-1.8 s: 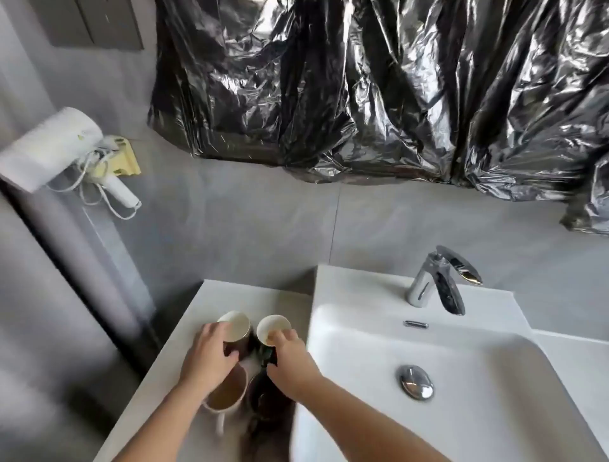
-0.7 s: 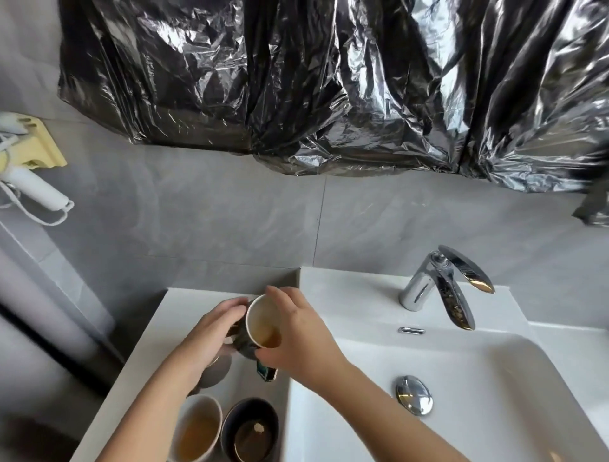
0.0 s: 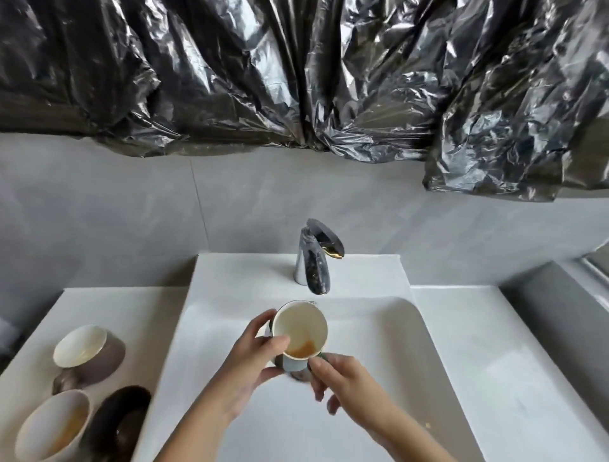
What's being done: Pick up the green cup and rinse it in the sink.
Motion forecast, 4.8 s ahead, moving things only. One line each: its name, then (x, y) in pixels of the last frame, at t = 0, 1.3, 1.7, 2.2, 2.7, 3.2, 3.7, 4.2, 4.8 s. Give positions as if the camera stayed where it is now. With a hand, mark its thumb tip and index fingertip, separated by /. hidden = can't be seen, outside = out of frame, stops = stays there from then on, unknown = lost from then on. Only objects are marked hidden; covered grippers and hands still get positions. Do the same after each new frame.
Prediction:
green mug with white interior: (298, 335) (325, 314) (343, 321) (320, 323) (341, 314) (338, 316) (317, 322) (319, 334) (319, 330)
left hand: (290, 343)/(283, 315) (300, 260)/(306, 239) (282, 356)/(301, 351) (313, 358)/(323, 356) (304, 354)/(325, 342) (304, 357)/(316, 327) (303, 367)/(319, 351) (291, 362)/(303, 351) (294, 393)/(299, 374)
right hand: (307, 358)/(312, 385) (327, 332)/(352, 347) (347, 365)/(357, 370) (323, 351)/(349, 359) (342, 350)/(355, 357) (351, 334)/(363, 348) (326, 347)/(346, 356) (324, 331)/(332, 310) (327, 330)/(328, 309)

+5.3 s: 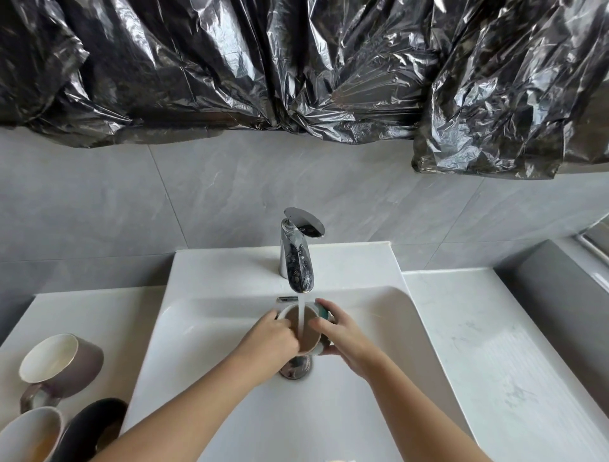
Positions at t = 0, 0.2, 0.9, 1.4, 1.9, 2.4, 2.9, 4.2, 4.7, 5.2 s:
left hand: (261, 360)/(273, 355) (274, 384)/(287, 370) (278, 338)/(284, 345) (267, 353)/(283, 359) (279, 374)/(283, 362) (275, 365)/(294, 353) (278, 368)/(285, 359) (297, 319)/(299, 318) (289, 304)/(301, 317) (290, 306)/(296, 328)
right hand: (311, 323)/(312, 301) (312, 326)/(313, 309) (310, 324)/(310, 307) (308, 331)/(311, 309) (309, 328)/(316, 314) (309, 332)/(312, 314) (308, 331)/(307, 320) (303, 313)/(298, 306) (306, 314)/(298, 306) (303, 304)/(287, 309)

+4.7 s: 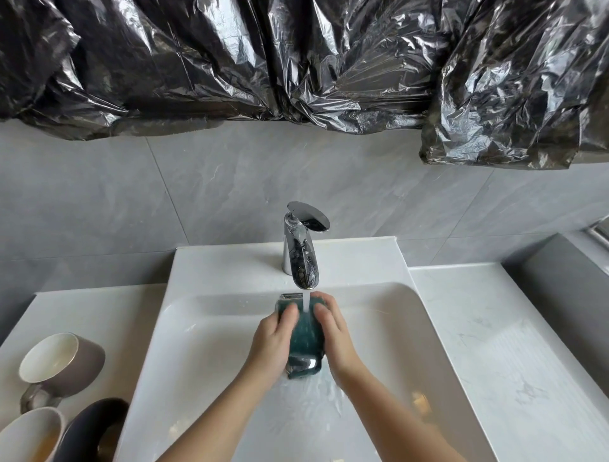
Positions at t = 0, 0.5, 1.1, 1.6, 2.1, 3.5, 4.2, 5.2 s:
green mug with white interior: (304, 331) (307, 328) (303, 325) (306, 332) (302, 335) (281, 316) (299, 322) (322, 322)
left hand: (293, 301)/(305, 314) (294, 302)/(300, 325) (289, 298)/(303, 310) (294, 311)/(298, 331) (283, 302)/(303, 311) (256, 301)/(275, 302) (280, 294)/(295, 308) (315, 350)/(305, 355)
right hand: (310, 311)/(302, 302) (307, 300)/(291, 306) (309, 311)/(303, 293) (305, 309)/(294, 308) (318, 323)/(300, 299) (298, 300)/(291, 293) (308, 291)/(293, 299) (335, 292)/(318, 308)

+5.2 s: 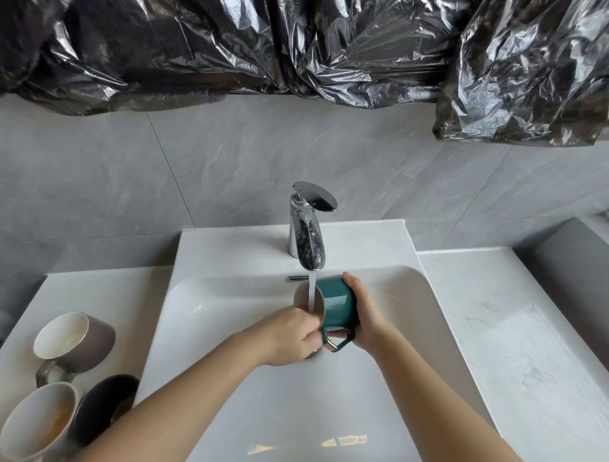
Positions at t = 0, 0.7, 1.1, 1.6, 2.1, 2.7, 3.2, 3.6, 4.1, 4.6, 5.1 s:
green mug with white interior: (328, 305) (328, 307) (327, 310) (322, 304) (320, 312) (321, 317) (318, 315) (315, 301) (321, 312) (323, 319) (317, 315)
left hand: (321, 331)/(311, 337) (331, 326)/(306, 323) (331, 331)/(315, 323) (320, 337)/(311, 309) (311, 338)/(310, 317) (310, 340)/(300, 326) (289, 344)/(295, 337) (328, 326)/(311, 313) (333, 331)/(308, 337) (321, 336)/(318, 318) (318, 337)/(328, 312)
right hand: (341, 275)/(324, 291) (339, 289)/(314, 288) (341, 287)/(317, 293) (335, 283)/(309, 287) (334, 290)/(307, 294) (336, 291)/(308, 300) (336, 288)/(312, 297) (334, 290)/(303, 291) (345, 286)/(316, 303) (338, 291)/(308, 309) (329, 292)/(317, 290)

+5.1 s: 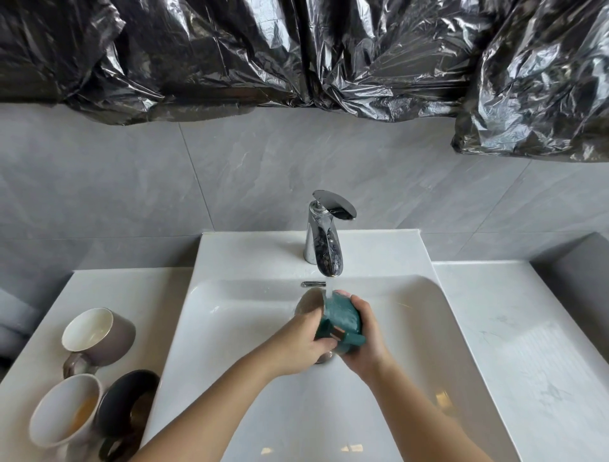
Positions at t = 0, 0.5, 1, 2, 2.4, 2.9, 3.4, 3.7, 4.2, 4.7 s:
green mug with white interior: (332, 320) (327, 322) (318, 319) (326, 312) (325, 314) (317, 303) (298, 309) (333, 305) stops
left hand: (333, 342)/(343, 318) (323, 307)/(334, 304) (292, 291)/(311, 301) (313, 277)/(315, 291) (307, 278)/(335, 302) (293, 285)/(313, 293) (273, 296)/(288, 296) (299, 279)/(326, 281) (285, 283)/(312, 281) (294, 277)/(321, 279)
right hand: (345, 298)/(332, 296) (336, 293)/(315, 304) (333, 287)/(313, 299) (343, 286)/(330, 288) (346, 288)/(339, 290) (353, 281)/(349, 305) (321, 285)/(339, 307) (359, 290)/(373, 310) (361, 297)/(376, 310) (359, 297)/(374, 310)

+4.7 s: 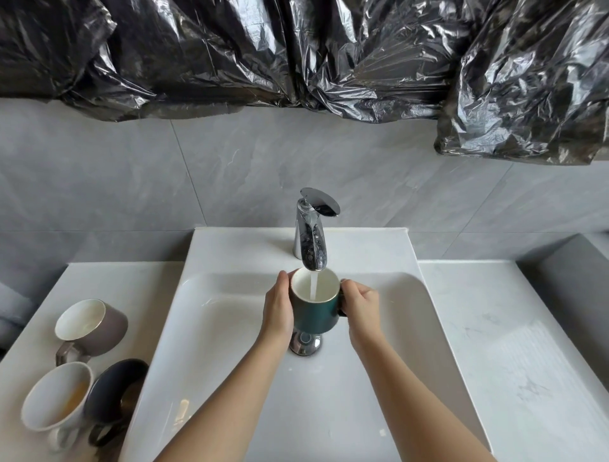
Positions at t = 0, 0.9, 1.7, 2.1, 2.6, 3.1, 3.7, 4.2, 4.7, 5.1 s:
green mug with white interior: (315, 300) (312, 309) (307, 308) (314, 309) (318, 313) (299, 308) (284, 325) (301, 342) (315, 349) (308, 359)
left hand: (282, 272)/(307, 274) (287, 279)/(308, 298) (306, 271)/(308, 297) (298, 277)/(313, 290) (312, 272)/(297, 300) (283, 284)/(293, 296) (264, 301)/(277, 310) (288, 312)/(297, 321) (317, 367)/(308, 373) (307, 341)/(316, 327)
right hand: (344, 292)/(356, 304) (332, 284)/(326, 306) (317, 283)/(305, 299) (327, 280)/(308, 298) (328, 288)/(303, 306) (348, 247)/(346, 214) (354, 296)/(346, 267) (320, 323)/(306, 328) (324, 328)/(304, 340) (316, 332)/(294, 340)

